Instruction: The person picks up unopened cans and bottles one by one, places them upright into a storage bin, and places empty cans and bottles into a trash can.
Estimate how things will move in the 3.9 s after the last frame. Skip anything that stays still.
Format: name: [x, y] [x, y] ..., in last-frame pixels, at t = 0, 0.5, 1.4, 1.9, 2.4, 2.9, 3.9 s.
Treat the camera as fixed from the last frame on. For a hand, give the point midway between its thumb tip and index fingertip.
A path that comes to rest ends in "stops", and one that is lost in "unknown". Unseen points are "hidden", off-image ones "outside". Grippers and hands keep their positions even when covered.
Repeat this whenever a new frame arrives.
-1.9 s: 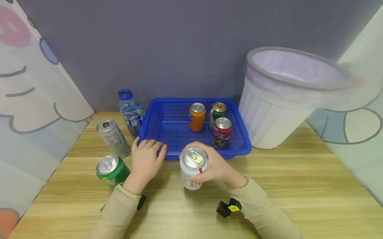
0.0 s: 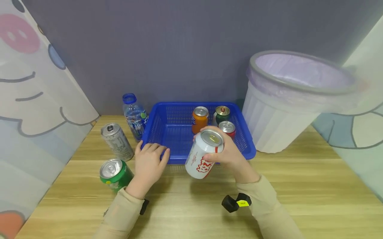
white and red soda can: [203, 155] [204, 136] [201, 137] [199, 138] [197, 137] [199, 137] [200, 140]
right hand: [200, 145] [211, 122] [198, 131] [194, 139] [194, 138] [198, 139] [199, 139]

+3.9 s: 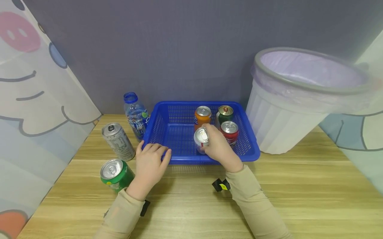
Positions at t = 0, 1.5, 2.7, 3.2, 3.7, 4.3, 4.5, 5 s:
left hand: [167, 152] [166, 152] [167, 152] [166, 154] [167, 161] [138, 158] [127, 157] [111, 166]
right hand: [201, 139] [204, 129] [227, 150] [238, 157] stops

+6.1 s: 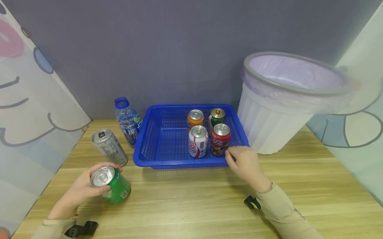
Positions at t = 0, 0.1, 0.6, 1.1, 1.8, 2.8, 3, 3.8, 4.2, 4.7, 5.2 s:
green Sprite can: [112, 185] [112, 184] [111, 183] [112, 183] [113, 181] [138, 181] [148, 178] [166, 157] [166, 147] [165, 138] [166, 115]
left hand: [110, 181] [110, 180] [110, 180] [110, 178] [110, 177] [132, 172] [139, 164] [148, 137] [147, 126] [156, 116] [159, 92]

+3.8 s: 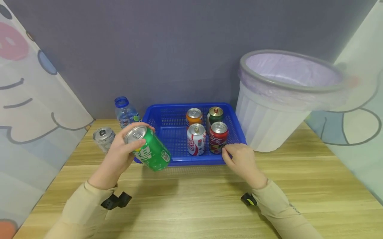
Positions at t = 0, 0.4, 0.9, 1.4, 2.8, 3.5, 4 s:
green Sprite can: [148, 148] [148, 140] [150, 132] [156, 112] [164, 113] [167, 122] [168, 124]
left hand: [145, 135] [144, 124] [153, 114] [156, 91] [160, 96] [167, 107] [168, 112]

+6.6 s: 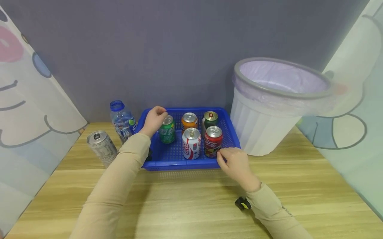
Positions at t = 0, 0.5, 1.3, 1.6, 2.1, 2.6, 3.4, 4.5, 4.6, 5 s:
left hand: [164, 111] [163, 107] [163, 104] [162, 103] [163, 119] [164, 142] [163, 150] [149, 160] [143, 156] [120, 142]

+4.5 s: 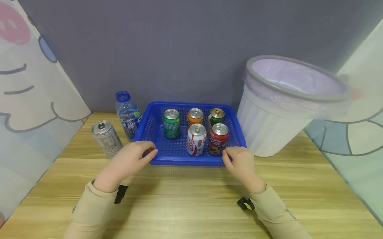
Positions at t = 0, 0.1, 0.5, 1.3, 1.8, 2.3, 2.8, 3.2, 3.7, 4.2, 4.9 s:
left hand: [153, 154] [148, 150] [125, 134] [102, 123] [97, 123] [101, 128] [105, 130] [107, 132] [104, 132] stops

